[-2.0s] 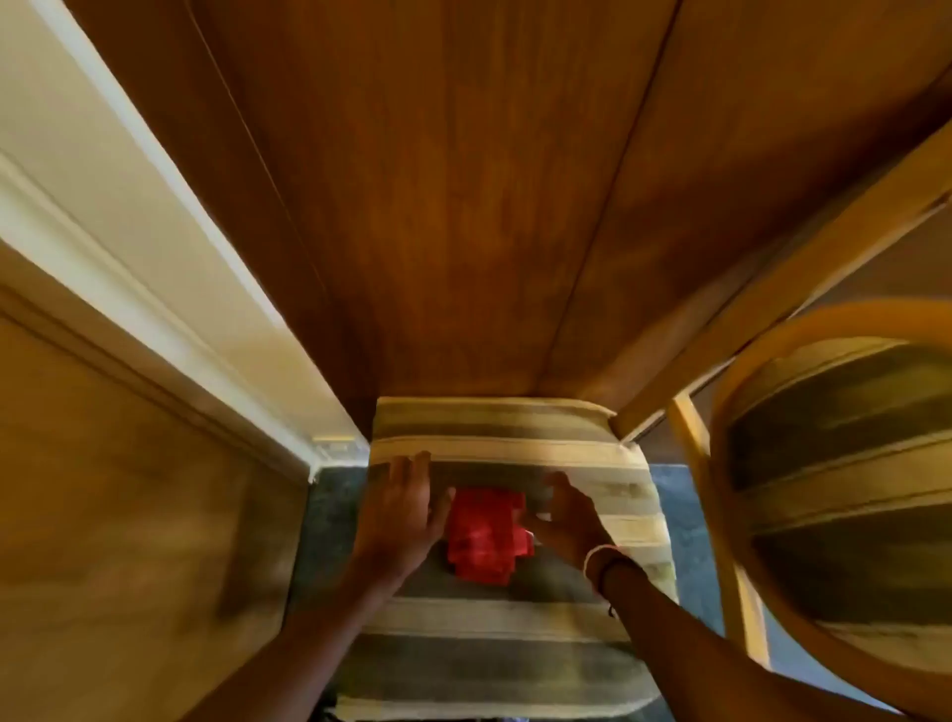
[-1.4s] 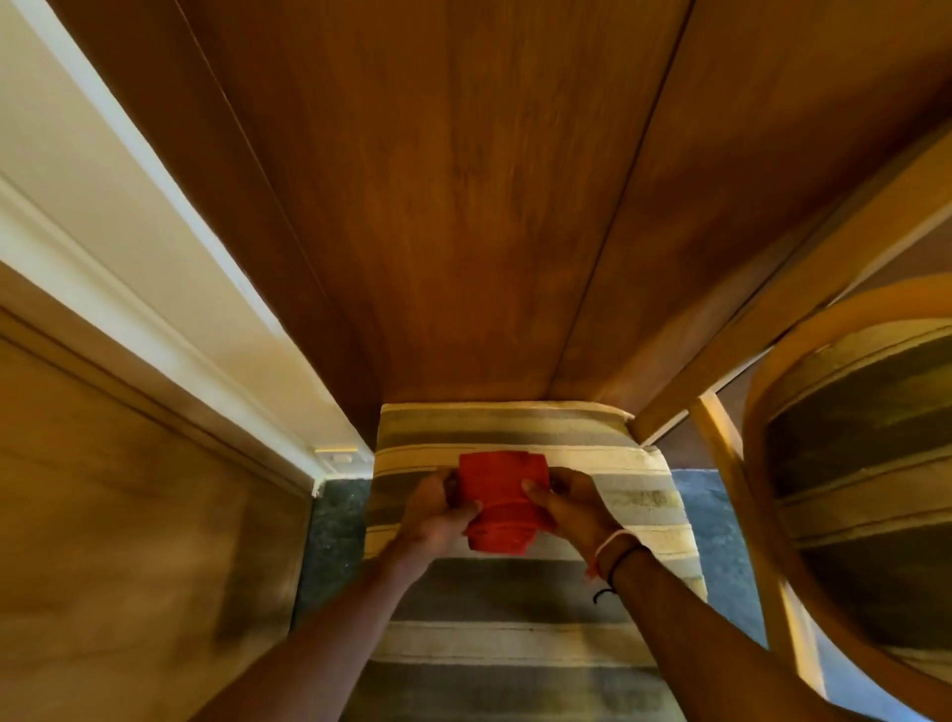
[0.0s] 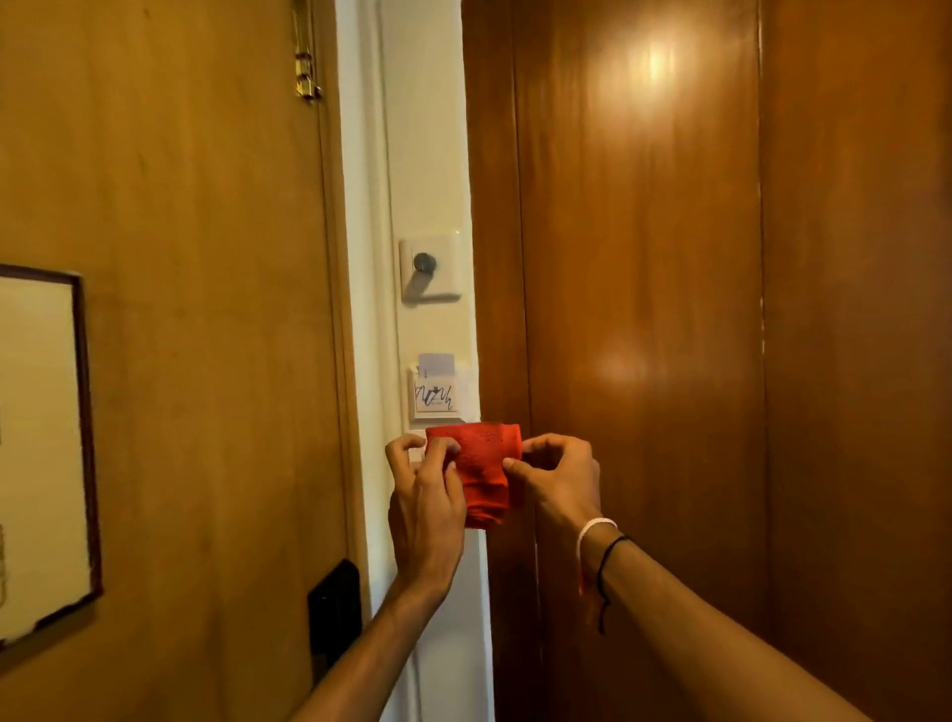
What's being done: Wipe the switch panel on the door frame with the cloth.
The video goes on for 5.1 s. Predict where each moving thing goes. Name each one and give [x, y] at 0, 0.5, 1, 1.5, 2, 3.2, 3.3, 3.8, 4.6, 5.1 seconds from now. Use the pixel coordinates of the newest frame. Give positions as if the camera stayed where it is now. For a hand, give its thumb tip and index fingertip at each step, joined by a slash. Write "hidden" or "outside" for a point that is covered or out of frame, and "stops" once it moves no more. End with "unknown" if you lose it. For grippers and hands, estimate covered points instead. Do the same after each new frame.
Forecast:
folded red cloth: [476, 470] [445, 420] [446, 410] [455, 417] [454, 411] [458, 415] [440, 405] [451, 399] [443, 403] [438, 407]
left hand: [457, 461]/[454, 444] [454, 433]/[428, 392] [463, 424]/[425, 396] [466, 435]/[439, 402] [465, 427]/[438, 395] [475, 438]/[450, 399] [458, 426]/[425, 393] [471, 418]/[437, 381] [464, 430]/[434, 390] [459, 433]/[431, 395]
right hand: [504, 458]/[514, 452] [476, 421]/[476, 405] [528, 401]/[539, 352] stops

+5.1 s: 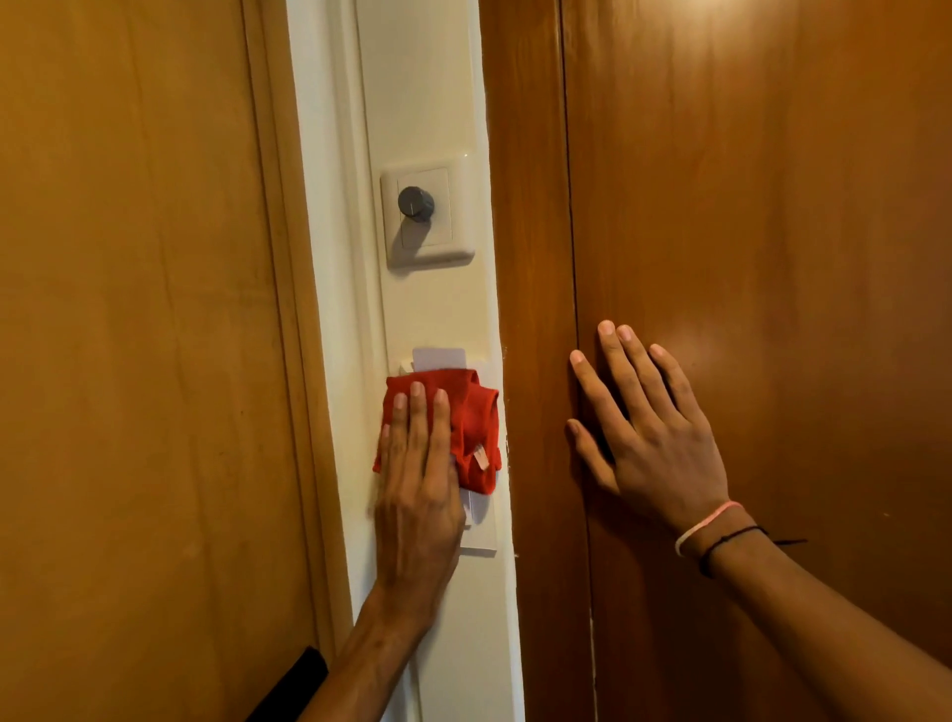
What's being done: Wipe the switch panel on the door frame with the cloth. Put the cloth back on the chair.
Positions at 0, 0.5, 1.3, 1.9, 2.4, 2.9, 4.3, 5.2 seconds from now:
folded red cloth: [442, 427] [438, 429] [461, 451] [468, 438] [467, 447] [485, 452] [719, 662] outside
left hand: [476, 462]/[433, 405] [426, 438]/[393, 393] [484, 467]/[450, 423] [488, 442]/[455, 400] [494, 446]/[456, 410] [497, 470]/[471, 410] [690, 618]/[674, 584] outside
right hand: [575, 414]/[589, 341] [575, 413]/[589, 341] [577, 411]/[592, 340] [578, 412]/[592, 342] [578, 412]/[590, 343] [580, 412]/[591, 341] [731, 626]/[725, 598] outside

